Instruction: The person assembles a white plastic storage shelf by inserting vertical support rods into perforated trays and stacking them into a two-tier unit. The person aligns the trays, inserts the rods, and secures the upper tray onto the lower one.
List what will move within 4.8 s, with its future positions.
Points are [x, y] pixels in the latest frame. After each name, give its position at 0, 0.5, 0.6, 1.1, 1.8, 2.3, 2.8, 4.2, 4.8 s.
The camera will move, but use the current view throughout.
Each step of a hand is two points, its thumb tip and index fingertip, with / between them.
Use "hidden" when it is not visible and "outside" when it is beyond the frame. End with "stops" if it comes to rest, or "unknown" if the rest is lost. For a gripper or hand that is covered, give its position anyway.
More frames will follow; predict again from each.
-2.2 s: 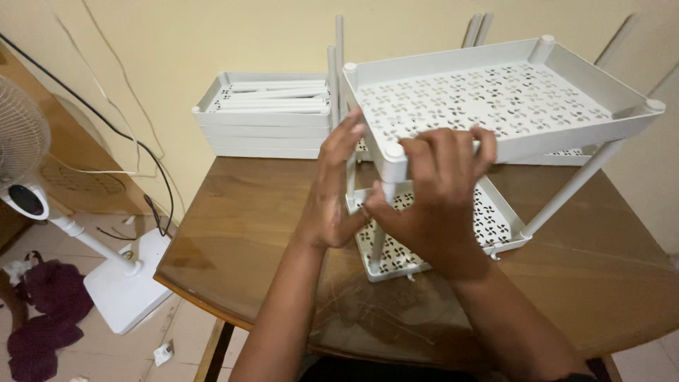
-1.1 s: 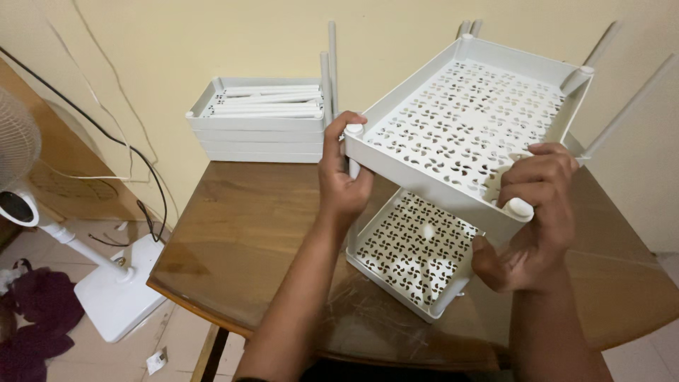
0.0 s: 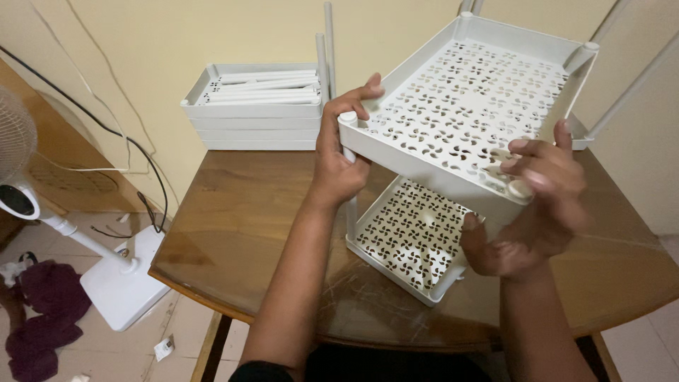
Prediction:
white two-tier plastic shelf: [456, 144] [459, 144] [459, 147] [454, 145] [457, 150] [451, 143] [446, 144] [359, 136] [355, 138]
left hand: [385, 131]/[367, 112] [371, 139]/[363, 115] [374, 138]/[361, 115] [364, 144]/[356, 112] [379, 134]/[360, 123] [374, 184]/[384, 135] [380, 183]/[352, 139] [481, 196]/[447, 149] [483, 178]/[440, 151]
right hand: [473, 210]/[516, 181] [483, 195]/[523, 181] [485, 197]/[521, 184] [488, 200]/[519, 186] [492, 190]/[524, 190] [433, 196]/[454, 180] [410, 228]/[408, 194] [444, 171]/[470, 136] [444, 172]/[474, 149]

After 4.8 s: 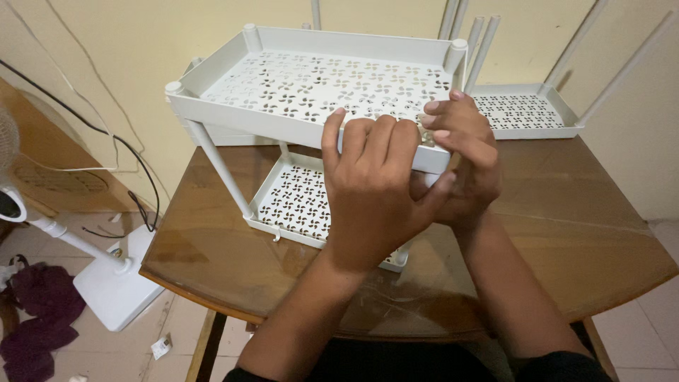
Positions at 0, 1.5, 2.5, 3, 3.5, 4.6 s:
white two-tier plastic shelf: [327, 125] [326, 126] [309, 124] [299, 126] stops
left hand: [451, 163]/[410, 138] [438, 168]/[407, 150] [360, 223]/[378, 185] [384, 154]/[404, 110] [389, 155]/[394, 118] [388, 154]/[390, 133]
right hand: [413, 158]/[440, 134] [404, 177]/[431, 139] [386, 154]/[423, 102] [375, 151]/[411, 106] [381, 149]/[410, 109] [380, 135]/[407, 128]

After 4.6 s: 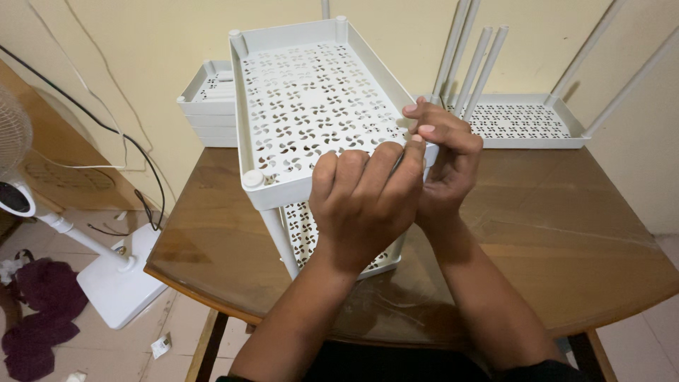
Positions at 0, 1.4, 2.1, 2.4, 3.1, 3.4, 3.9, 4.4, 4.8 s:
white two-tier plastic shelf: [318, 133] [316, 134] [383, 140] [383, 135] [442, 144] [455, 143] [444, 138] stops
left hand: [408, 161]/[412, 139] [407, 192]/[433, 159] [340, 176]/[345, 133] [260, 141]/[222, 93] [339, 177]/[305, 120] [346, 180]/[314, 147] [217, 99]/[214, 71] [349, 99]/[353, 119] [347, 98]/[348, 122]
right hand: [399, 142]/[428, 135] [397, 153]/[424, 134] [503, 66]/[511, 51] [531, 85]/[547, 38] [396, 128]/[397, 117] [199, 121]/[238, 110] [212, 129]/[240, 153] [271, 165]/[259, 135] [278, 164]/[269, 139]

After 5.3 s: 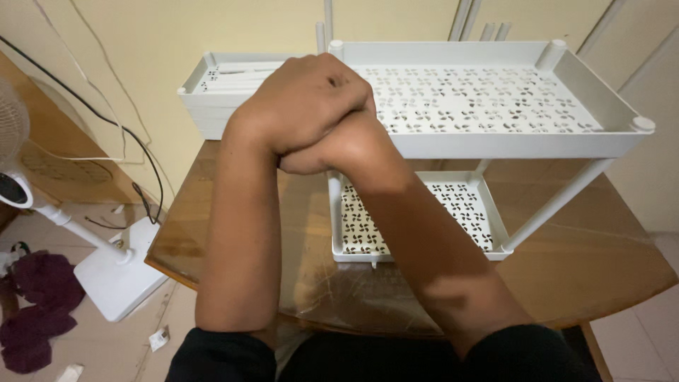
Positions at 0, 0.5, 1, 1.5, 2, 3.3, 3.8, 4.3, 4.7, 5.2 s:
white two-tier plastic shelf: [458, 136] [470, 136] [456, 136] [426, 131] [423, 135] [417, 132] [436, 131] [431, 149] [441, 158] [442, 137]
left hand: [362, 94]/[363, 116] [269, 95]/[274, 36] [347, 158]/[362, 108] [316, 143]/[329, 92] [472, 142]/[468, 130] [499, 107]/[473, 122] [528, 154]/[509, 138] [486, 159]/[455, 169] [457, 135]/[441, 157] [335, 116]/[373, 103]
right hand: [286, 151]/[278, 119] [363, 7]/[343, 8] [645, 66]/[631, 74] [514, 86]/[528, 85] [492, 90]/[503, 97] [514, 92]/[492, 71] [589, 29]/[542, 53] [594, 39]/[558, 66] [638, 79]/[586, 132] [619, 150]/[556, 151]

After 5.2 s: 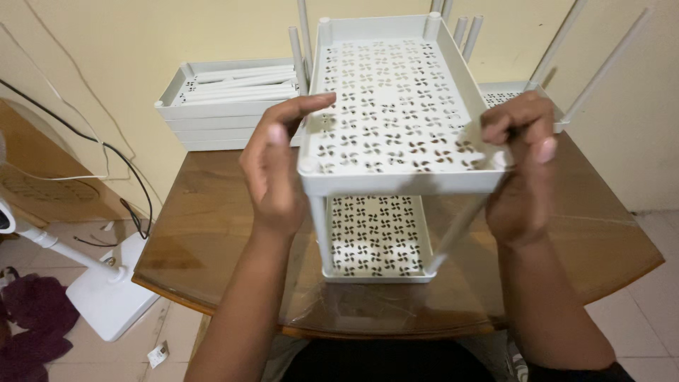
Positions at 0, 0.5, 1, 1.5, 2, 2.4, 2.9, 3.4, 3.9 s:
white two-tier plastic shelf: [386, 138] [382, 145] [375, 138] [379, 138] [377, 138] [374, 138] [376, 136] [354, 134] [347, 139]
left hand: [282, 126]/[322, 110] [307, 163]/[337, 147] [573, 141]/[547, 137] [557, 128]/[531, 149] [549, 136]/[516, 159] [556, 183]/[575, 104] [504, 191]/[484, 141] [448, 200]/[433, 165] [313, 182]/[320, 181]
right hand: [551, 138]/[502, 142] [467, 72]/[445, 100] [432, 129]/[406, 132] [477, 114]/[431, 110] [497, 108]/[443, 94] [539, 98]/[466, 71] [566, 48]/[549, 50] [524, 39]/[531, 21] [441, 58]/[441, 59]

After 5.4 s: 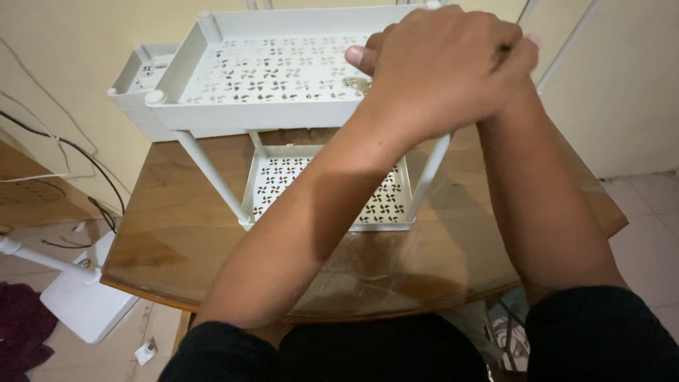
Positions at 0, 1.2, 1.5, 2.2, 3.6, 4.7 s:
white two-tier plastic shelf: [313, 108] [315, 115] [327, 120] [331, 116] [341, 110] [332, 116]
left hand: [526, 34]/[519, 34] [515, 65]/[521, 51] [359, 136]/[381, 104] [216, 166]/[207, 145] [234, 69]/[245, 102] [206, 74]/[233, 90]
right hand: [437, 43]/[435, 36] [462, 26]/[461, 30] [524, 14]/[511, 20] [451, 156]/[431, 170] [178, 147]/[172, 128] [162, 159]/[147, 112]

